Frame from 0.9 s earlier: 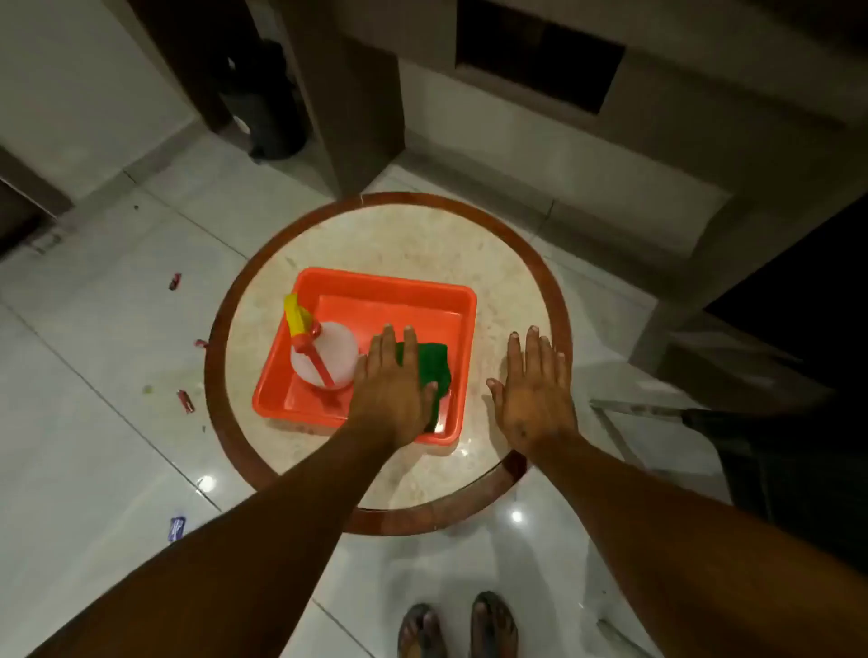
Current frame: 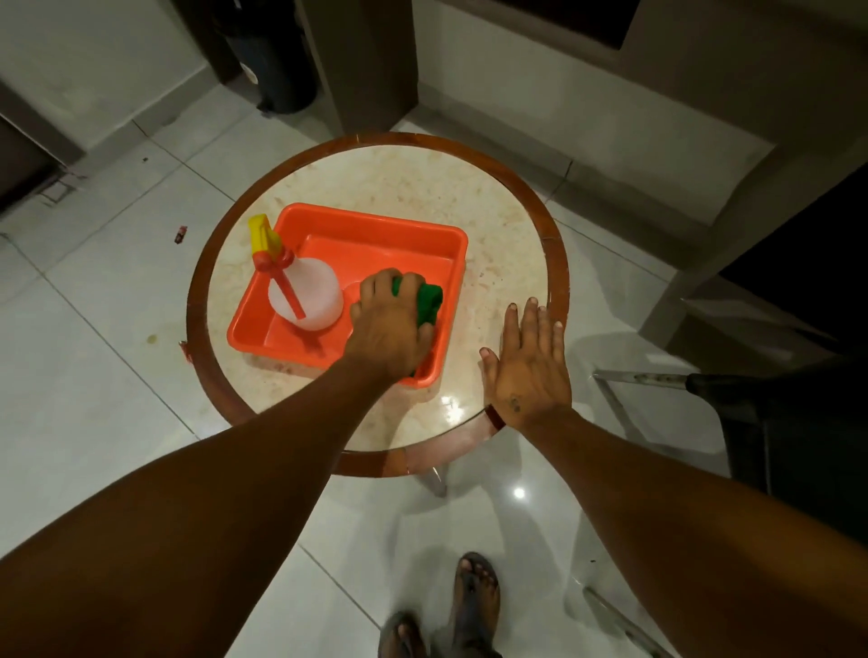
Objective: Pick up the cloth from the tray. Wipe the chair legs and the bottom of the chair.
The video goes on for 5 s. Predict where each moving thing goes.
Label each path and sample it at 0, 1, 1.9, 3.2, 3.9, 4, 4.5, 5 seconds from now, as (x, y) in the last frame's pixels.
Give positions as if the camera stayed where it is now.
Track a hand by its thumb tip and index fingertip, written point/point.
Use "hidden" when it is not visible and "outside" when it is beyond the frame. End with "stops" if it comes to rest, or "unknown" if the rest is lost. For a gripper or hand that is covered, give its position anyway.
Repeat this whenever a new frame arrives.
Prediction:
green cloth: (419, 301) outside (650, 655) outside (679, 654) (651, 640) (682, 655) (651, 640)
left hand: (425, 325)/(414, 289) outside (617, 612)/(652, 626) (676, 650)/(656, 624) (659, 632)/(639, 619) (641, 617)/(631, 616) (664, 634)/(646, 608) (640, 618)/(633, 604)
right hand: (485, 346)/(517, 306) outside/(779, 600) (756, 644)/(775, 581) stops

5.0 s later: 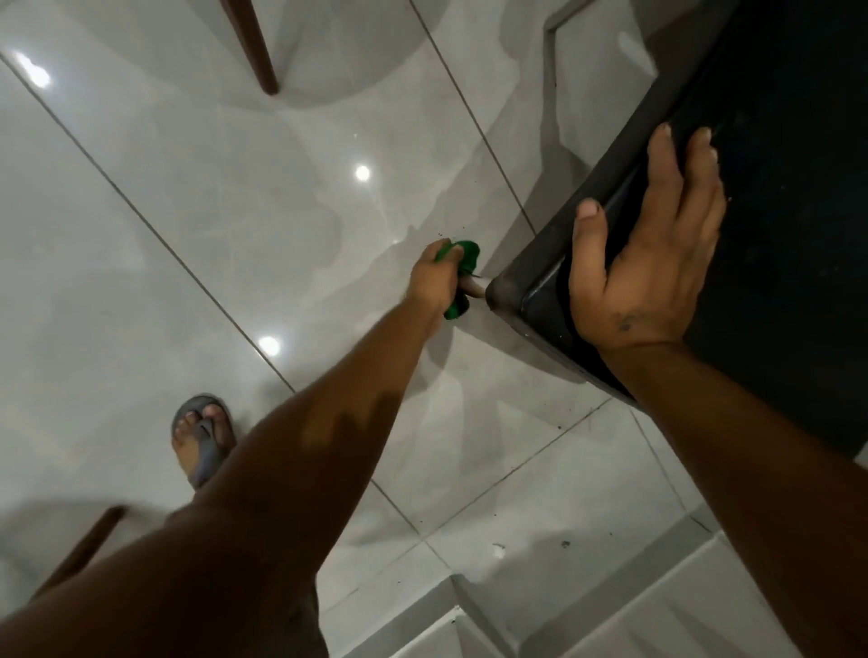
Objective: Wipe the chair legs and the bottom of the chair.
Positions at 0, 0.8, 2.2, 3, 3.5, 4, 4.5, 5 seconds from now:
green cloth: (461, 277) (483, 188) outside hidden hidden outside outside outside
left hand: (459, 250)/(459, 243) (504, 159)/(502, 143) outside unknown
right hand: (591, 202)/(671, 139) (581, 205)/(656, 142) outside outside outside outside outside outside

